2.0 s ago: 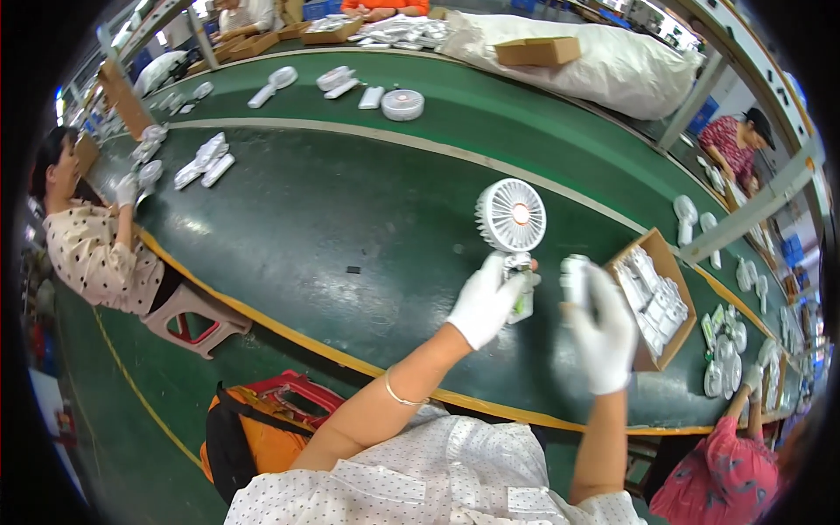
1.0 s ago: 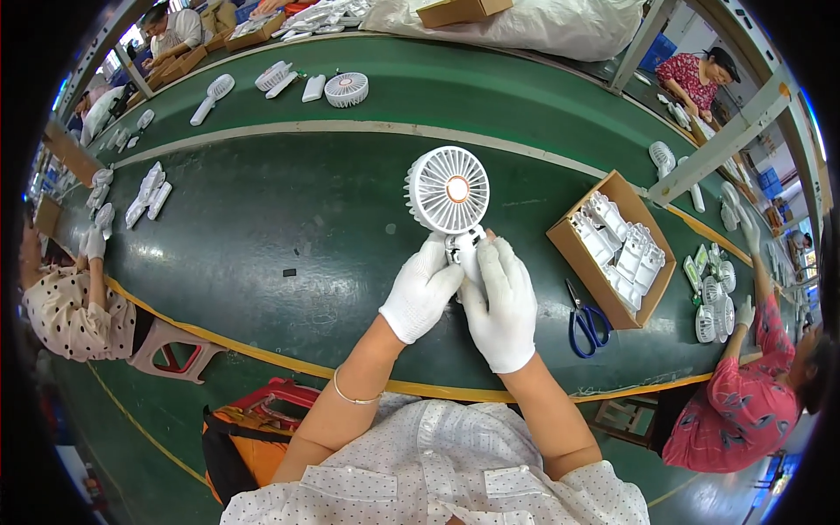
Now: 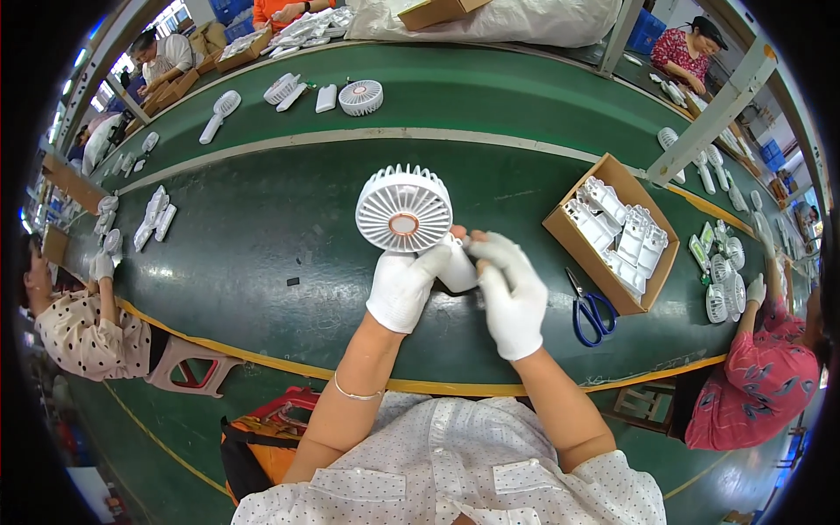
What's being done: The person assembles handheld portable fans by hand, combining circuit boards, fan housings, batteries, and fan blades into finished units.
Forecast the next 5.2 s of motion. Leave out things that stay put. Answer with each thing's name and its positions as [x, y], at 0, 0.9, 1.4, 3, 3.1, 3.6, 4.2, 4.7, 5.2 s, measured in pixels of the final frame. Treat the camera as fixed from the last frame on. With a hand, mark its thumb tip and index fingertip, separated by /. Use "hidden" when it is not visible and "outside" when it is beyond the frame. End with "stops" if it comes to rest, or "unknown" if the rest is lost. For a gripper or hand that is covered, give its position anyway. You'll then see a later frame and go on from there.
white handheld fan: [416, 226] [455, 239] [471, 239] [457, 248] [458, 249] [471, 256] stops
white fan handle cover: [455, 266] [472, 299] [477, 275] [523, 273] [523, 273] hidden hidden hidden [548, 267]
left hand: [443, 246]/[448, 222] [467, 282]/[477, 245] [495, 290]/[479, 247] [464, 253]/[477, 258] [464, 254]/[478, 259] [470, 266]/[484, 275] [468, 261]/[481, 271] [463, 261]/[480, 268] [471, 268]/[480, 275]
right hand: [482, 269]/[472, 250] [462, 313]/[442, 310] [448, 290]/[450, 261] [535, 284]/[544, 253] [538, 283]/[545, 254] [472, 241]/[486, 202] [488, 283]/[485, 272] [489, 285]/[487, 280] [487, 287]/[483, 280]

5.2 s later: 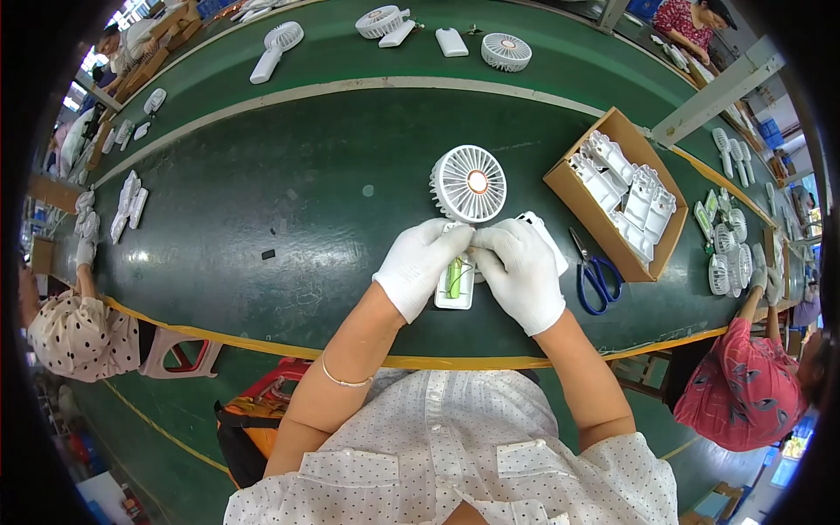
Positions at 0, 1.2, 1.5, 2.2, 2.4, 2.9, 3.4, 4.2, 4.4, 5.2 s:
white handheld fan: [465, 217] [456, 206] [462, 204] [462, 209] [473, 214] [472, 215] [481, 208] [461, 202] [468, 198] [507, 203]
white fan handle cover: [546, 240] [546, 240] [546, 240] [546, 240] [551, 233] [538, 240] [496, 251] [485, 259] [487, 257] [510, 260]
left hand: [464, 229]/[475, 237] [468, 233]/[483, 219] [468, 233]/[475, 220] [464, 223]/[478, 228] [464, 220]/[480, 229] [462, 224]/[479, 232] [465, 213]/[490, 222] [473, 234]/[483, 215] [479, 230]/[488, 210] [492, 247]/[499, 220]
right hand: [483, 250]/[479, 243] [500, 236]/[493, 240] [495, 247]/[488, 239] [518, 256]/[528, 232] [553, 258]/[571, 223] [538, 259]/[551, 219] [488, 263]/[491, 229] [501, 276]/[494, 248] [499, 277]/[498, 260] [490, 281]/[476, 291]

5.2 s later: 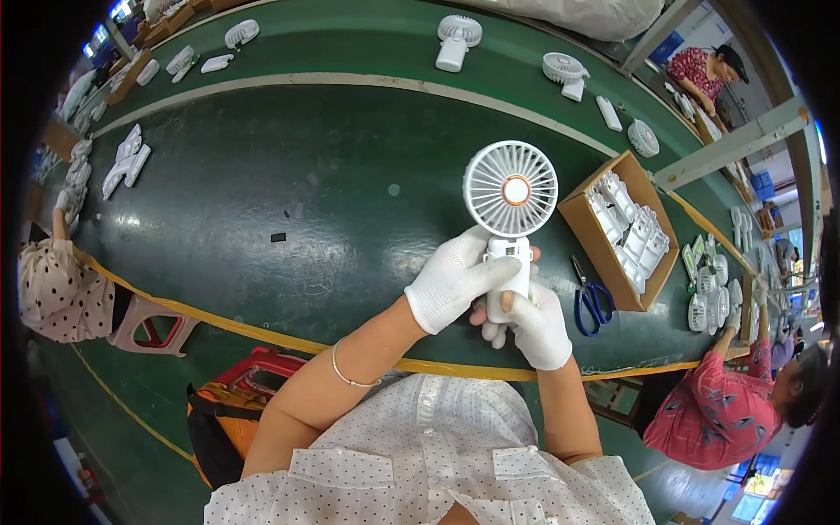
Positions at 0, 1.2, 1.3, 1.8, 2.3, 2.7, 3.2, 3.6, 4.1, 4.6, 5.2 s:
white handheld fan: [509, 223] [577, 105] stops
white fan handle cover: [508, 278] [578, 123] stops
white handheld fan: [566, 74] [566, 74] [566, 74] [556, 55] [580, 78] [586, 7] [569, 199] [590, 207] [467, 224] [506, 220] [501, 235]
left hand: [513, 262]/[519, 238] [514, 257]/[511, 244] [515, 256]/[512, 242] [508, 255]/[512, 248] [508, 256]/[513, 250] [506, 256]/[510, 248] [512, 285]/[509, 251] [473, 218]/[486, 238] [436, 203]/[459, 218] [471, 220]/[484, 234] [502, 341]/[492, 320]
right hand: [505, 294]/[485, 303] [609, 81]/[617, 64] [615, 82]/[624, 64] [599, 97]/[598, 84] [600, 110]/[608, 107] [628, 92]/[628, 97] [523, 207]/[518, 180] [606, 199]/[560, 173] [490, 237]/[492, 179] [544, 231]/[500, 194] [557, 261]/[516, 206]

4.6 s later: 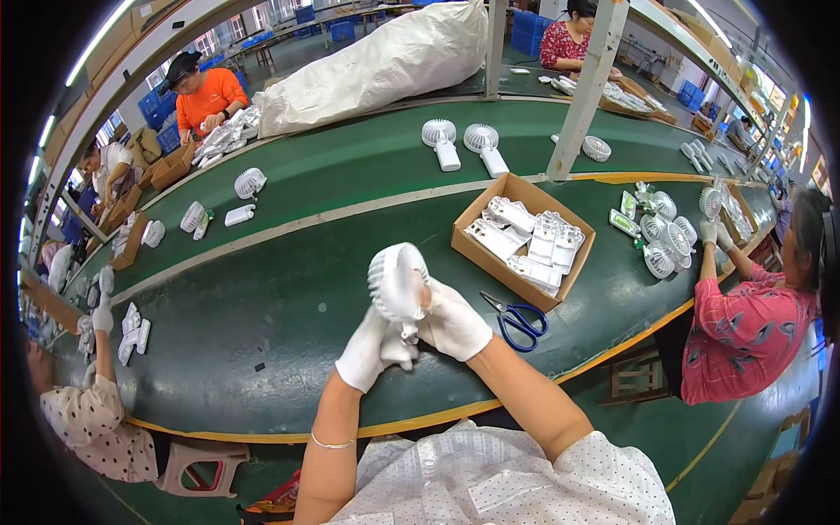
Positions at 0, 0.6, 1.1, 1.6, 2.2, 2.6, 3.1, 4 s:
white handheld fan: [400, 295] [416, 302] [455, 266] [387, 303] [375, 309] [342, 303] [360, 312] [348, 312]
left hand: [386, 305]/[407, 310] [459, 388]/[447, 374] [437, 338]/[444, 317] [382, 310]/[389, 305] [390, 319]/[400, 319] [358, 306]/[373, 312] [372, 317]/[389, 319] [362, 310]/[381, 316]
right hand: [422, 290]/[392, 277] [434, 309]/[405, 280] [510, 255]/[476, 234] [409, 301]/[403, 280] [398, 289]/[395, 281] [391, 332]/[366, 325] [392, 325]/[379, 320] [390, 320]/[383, 312]

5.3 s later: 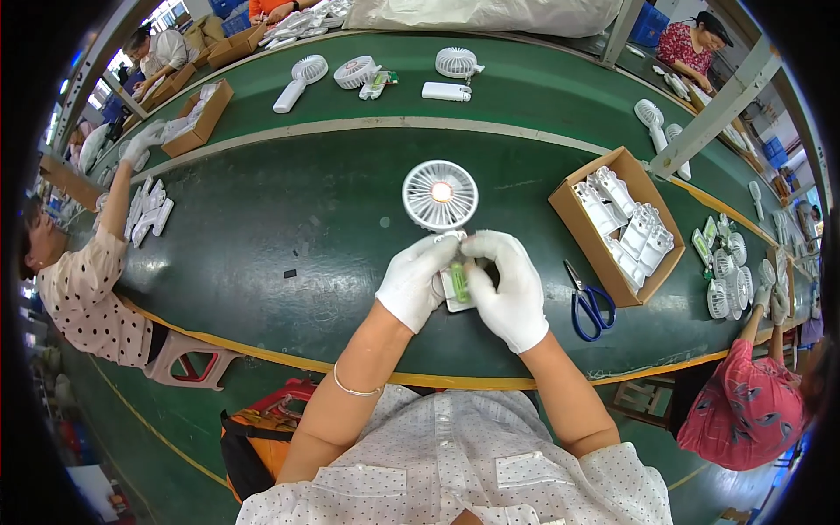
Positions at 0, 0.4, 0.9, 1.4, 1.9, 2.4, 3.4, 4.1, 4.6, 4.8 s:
white handheld fan: [445, 226] [427, 214] [431, 216] [434, 216] [459, 232] [462, 234] [441, 213] [418, 204] [429, 201] [424, 196]
white fan handle cover: hidden hidden hidden hidden hidden hidden hidden [492, 250] [453, 239] [449, 237]
left hand: [450, 238]/[466, 235] [438, 232]/[456, 223] [445, 233]/[456, 231] [445, 236]/[457, 239] [457, 239]/[470, 250] [466, 255]/[485, 243] [456, 243]/[464, 231] [437, 236]/[439, 220] [440, 241]/[440, 218] [438, 245]/[440, 209]
right hand: [474, 270]/[471, 252] [452, 265]/[461, 236] [472, 258]/[476, 242] [464, 261]/[469, 253] [472, 265]/[480, 224] [482, 263]/[487, 221] [631, 200]/[631, 179] [510, 277]/[509, 238] [467, 270]/[467, 229] [458, 273]/[462, 231]

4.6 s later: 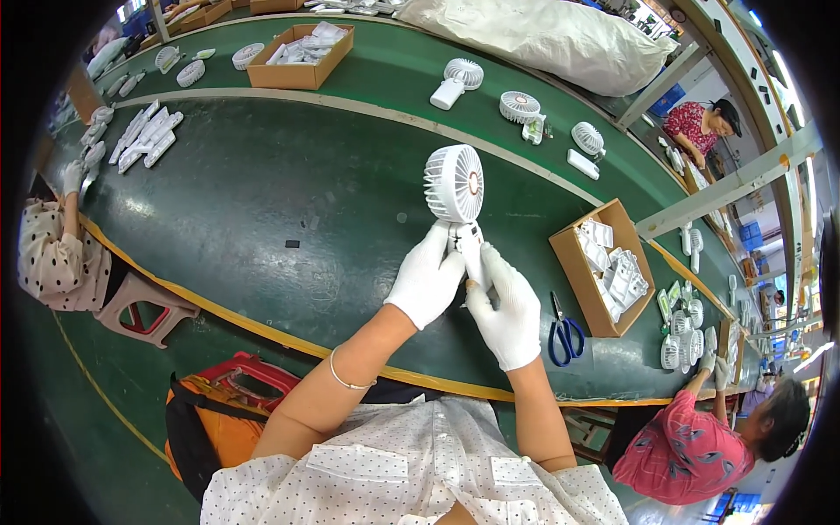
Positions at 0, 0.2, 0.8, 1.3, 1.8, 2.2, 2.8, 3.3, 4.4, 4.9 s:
white handheld fan: [458, 213] [455, 207] [449, 228] [432, 219] [436, 221] [450, 218] [421, 218] [429, 231] [418, 234] [433, 244]
white fan handle cover: [472, 253] [468, 250] [460, 282] [453, 271] [445, 272] [455, 256] [436, 270] [441, 286] [449, 257] [483, 273]
left hand: [458, 252]/[460, 230] [459, 255]/[465, 223] [465, 258]/[470, 243] [450, 244]/[460, 227] [449, 239]/[448, 234] [464, 260]/[456, 241] [440, 240]/[448, 229] [442, 265]/[455, 247] [413, 222]/[436, 236] [434, 246]/[450, 256]
right hand: [477, 284]/[488, 248] [467, 285]/[481, 248] [454, 300]/[453, 278] [440, 295]/[438, 290] [438, 290]/[462, 247] [459, 282]/[472, 242] [455, 286]/[453, 271] [420, 294]/[425, 291] [450, 275]/[466, 241] [482, 288]/[496, 266]

